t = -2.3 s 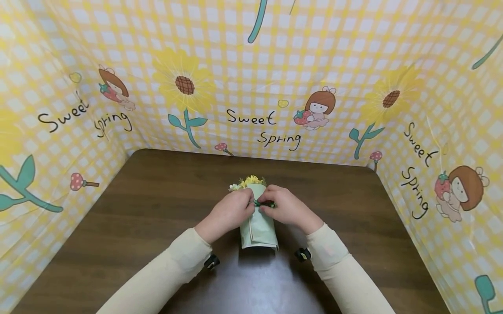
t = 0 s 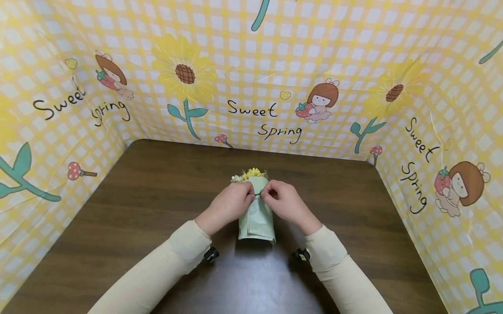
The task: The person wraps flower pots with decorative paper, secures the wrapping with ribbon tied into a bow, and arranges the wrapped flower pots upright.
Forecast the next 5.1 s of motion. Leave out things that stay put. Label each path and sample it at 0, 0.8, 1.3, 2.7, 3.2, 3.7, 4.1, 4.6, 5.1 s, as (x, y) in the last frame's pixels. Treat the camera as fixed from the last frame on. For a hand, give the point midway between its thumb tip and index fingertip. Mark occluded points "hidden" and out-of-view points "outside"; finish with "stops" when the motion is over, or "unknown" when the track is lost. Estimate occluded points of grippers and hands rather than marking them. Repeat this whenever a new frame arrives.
right hand: (255, 194) (254, 197) (256, 197) (259, 194) (263, 203) (269, 202) (269, 198) (271, 198) (274, 199)

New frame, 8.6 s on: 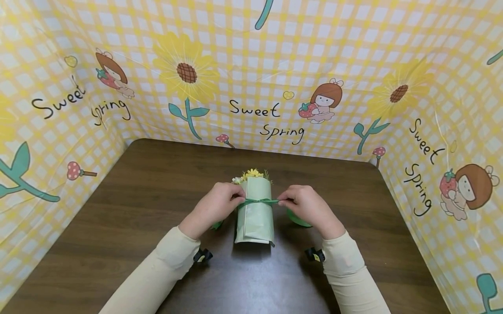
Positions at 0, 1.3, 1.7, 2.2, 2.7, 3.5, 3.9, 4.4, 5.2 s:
right hand: (270, 203) (274, 207) (275, 207) (273, 208) (269, 207) (276, 207) (287, 208) (290, 196) (253, 190)

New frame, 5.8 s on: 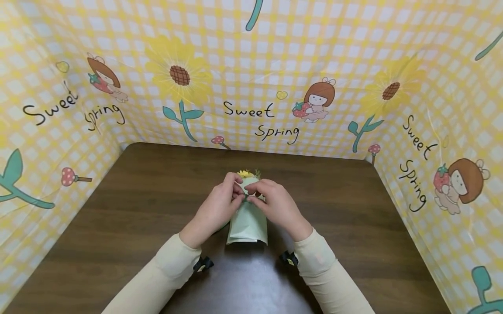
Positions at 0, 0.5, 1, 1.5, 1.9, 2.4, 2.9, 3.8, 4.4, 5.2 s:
green ribbon: (248, 198) (240, 200) (238, 199) (240, 198) (249, 198) stops
left hand: (235, 189) (231, 187) (224, 194) (224, 188) (236, 187) (241, 201) (241, 197) stops
right hand: (239, 195) (241, 195) (244, 195) (248, 193) (249, 192) (249, 193) (246, 194) stops

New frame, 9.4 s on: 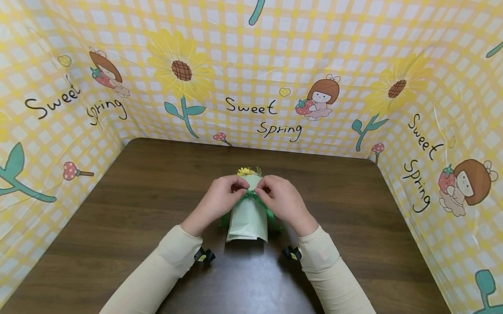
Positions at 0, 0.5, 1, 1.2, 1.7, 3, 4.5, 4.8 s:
left hand: (239, 188) (239, 190) (237, 191) (236, 191) (238, 191) (231, 191) stops

